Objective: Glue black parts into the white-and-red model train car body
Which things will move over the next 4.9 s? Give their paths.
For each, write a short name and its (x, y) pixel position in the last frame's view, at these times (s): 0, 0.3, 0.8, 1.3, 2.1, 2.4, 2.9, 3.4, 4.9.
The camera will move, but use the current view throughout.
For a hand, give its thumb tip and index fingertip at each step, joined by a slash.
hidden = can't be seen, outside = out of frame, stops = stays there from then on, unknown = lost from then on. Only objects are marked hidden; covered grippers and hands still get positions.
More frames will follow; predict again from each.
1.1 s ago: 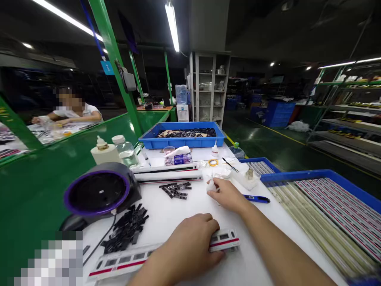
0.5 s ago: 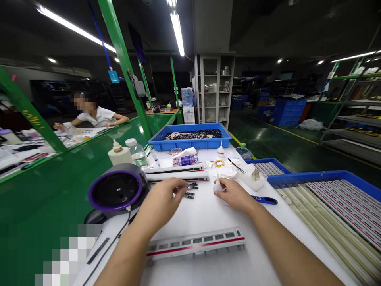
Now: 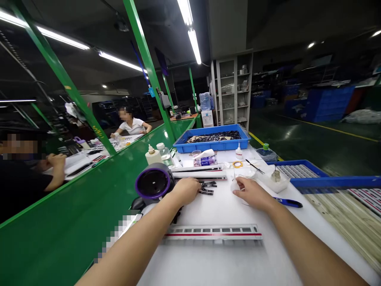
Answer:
small black plastic insert: hidden (198, 198) (224, 188) (228, 194) (218, 192) (225, 185) (227, 186) (233, 205) (232, 186)
small black plastic insert: hidden hidden (227, 186) (234, 192) (229, 208) stops
small flat black plastic piece: hidden hidden hidden hidden (219, 187) (224, 186) (225, 187) (232, 207) hidden
left hand: (197, 193)/(199, 195) (205, 186)/(204, 188) (223, 194)/(219, 176) (226, 199)/(222, 178) (216, 181)/(215, 179) (220, 182)/(216, 184) (224, 188)/(219, 185) (228, 201)/(225, 195) (189, 196)/(189, 198)
right hand: (236, 192)/(236, 189) (237, 191)/(235, 180) (229, 188)/(225, 187) (232, 190)/(235, 193) (230, 201)/(230, 201) (226, 186)/(228, 185) (227, 188)/(229, 191) (234, 197)/(234, 201) (233, 186)/(234, 186)

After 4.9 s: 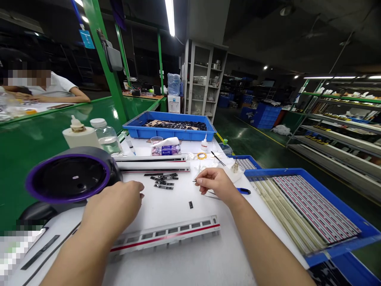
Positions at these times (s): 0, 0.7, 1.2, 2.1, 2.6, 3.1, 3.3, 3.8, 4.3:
white-and-red model train car body: (149, 239) (136, 242) (121, 256) (95, 284) (205, 222) (147, 234) (147, 232) (137, 238) (141, 235)
small white glue squeeze bottle: (196, 173) (196, 173) (196, 173) (196, 173) (196, 173) (199, 174) (230, 171) (273, 209) (253, 228)
small black plastic insert: (195, 181) (207, 174) (211, 228) (212, 225) (209, 214) (210, 218) (209, 216) (210, 218) (211, 219)
left hand: (137, 197)/(138, 198) (200, 239)/(212, 224) (198, 235)/(206, 219) (196, 238)/(208, 226) (197, 224)/(213, 220) (194, 227)/(205, 232) (195, 225)/(207, 231) (201, 227)/(210, 228) (203, 228)/(209, 229)
right hand: (197, 181)/(197, 181) (212, 177)/(213, 178) (217, 235)/(207, 231) unknown

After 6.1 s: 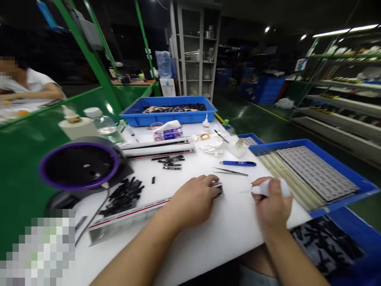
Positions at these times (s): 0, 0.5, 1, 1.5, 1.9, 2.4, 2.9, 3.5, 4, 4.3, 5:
small white glue squeeze bottle: (273, 188) (262, 189) (262, 189) (261, 187) (261, 188) (263, 187) (290, 187) (203, 152) (201, 156) stops
thin metal applicator needle: hidden hidden hidden hidden hidden hidden hidden hidden hidden (239, 137) (241, 183)
right hand: (275, 178)/(257, 185) (255, 180)/(244, 187) (253, 179)/(243, 186) (252, 179)/(242, 186) (254, 178)/(243, 187) (255, 178)/(245, 186) (293, 178)/(270, 182) (201, 155)/(201, 149) (230, 135)/(232, 130) (241, 132)/(244, 134) (259, 173)/(264, 182)

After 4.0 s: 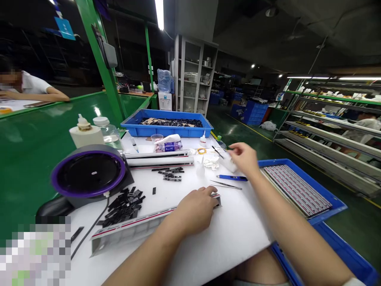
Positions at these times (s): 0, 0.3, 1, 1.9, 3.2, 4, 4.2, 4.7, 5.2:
white-and-red model train car body: (156, 221) (156, 221) (157, 220) (157, 220) (156, 218) (162, 217) (165, 220) (190, 222) (193, 221)
small black plastic insert: (218, 201) (217, 201) (218, 202) (219, 201) hidden (219, 197) (221, 203) (235, 213) (236, 212)
thin metal applicator needle: hidden (234, 154) (239, 195) (231, 201) (236, 158) hidden hidden hidden hidden
left hand: (210, 211)/(216, 212) (210, 211)/(216, 211) (210, 211)/(217, 212) (211, 210)/(218, 210) (208, 207)/(220, 206) (211, 205)/(222, 206) (219, 214)/(223, 211) (152, 190)/(155, 188) (169, 184)/(167, 186)
right hand: (228, 153)/(229, 149) (236, 150)/(238, 152) (253, 186)/(257, 194) (241, 196)/(241, 203) (236, 159)/(235, 159) (228, 206)/(220, 189) (225, 208)/(219, 194) (239, 215)/(233, 203) (241, 216)/(236, 205)

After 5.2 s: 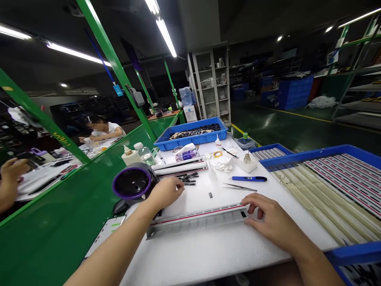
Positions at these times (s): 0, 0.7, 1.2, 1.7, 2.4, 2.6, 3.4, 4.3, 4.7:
small white glue squeeze bottle: (212, 174) (212, 174) (212, 174) (212, 174) (212, 174) (212, 174) (212, 174) (210, 170) (185, 211)
small black plastic insert: (243, 214) (244, 214) hidden hidden (243, 214) (243, 215) (244, 212) (238, 211) (235, 210)
small black plastic insert: (210, 195) (210, 195) (210, 195) (211, 192) (149, 236) (150, 237) hidden hidden hidden
left hand: (182, 187)/(182, 189) (184, 185)/(181, 186) (186, 187)/(187, 188) (212, 192)/(210, 193) (143, 243)/(149, 240) (144, 244)/(150, 236) (158, 240)/(160, 232) (160, 241)/(158, 238) (161, 240)/(159, 237)
right hand: (249, 219)/(241, 207) (252, 220)/(244, 209) (255, 222)/(242, 206) (256, 224)/(241, 208) (249, 217)/(239, 201) (249, 218)/(240, 201) (252, 214)/(247, 197) (204, 175)/(206, 170) (178, 209)/(179, 200)

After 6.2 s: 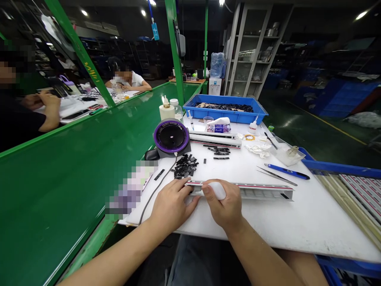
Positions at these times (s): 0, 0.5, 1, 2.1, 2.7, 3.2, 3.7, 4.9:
white-and-red model train car body: (242, 191) (242, 191) (244, 191) (232, 191) (233, 189) (232, 188) (231, 188) (237, 191)
small white glue squeeze bottle: (215, 191) (216, 190) (219, 191) (258, 145) (246, 157) stops
thin metal applicator needle: hidden hidden hidden hidden hidden (294, 145) (322, 134) (199, 191)
right hand: (205, 185)/(201, 190) (205, 185)/(202, 189) (208, 185)/(204, 188) (257, 142)/(253, 140) (260, 156)/(258, 142) (296, 139)/(297, 142) (343, 120)/(340, 130) (211, 186)/(209, 189)

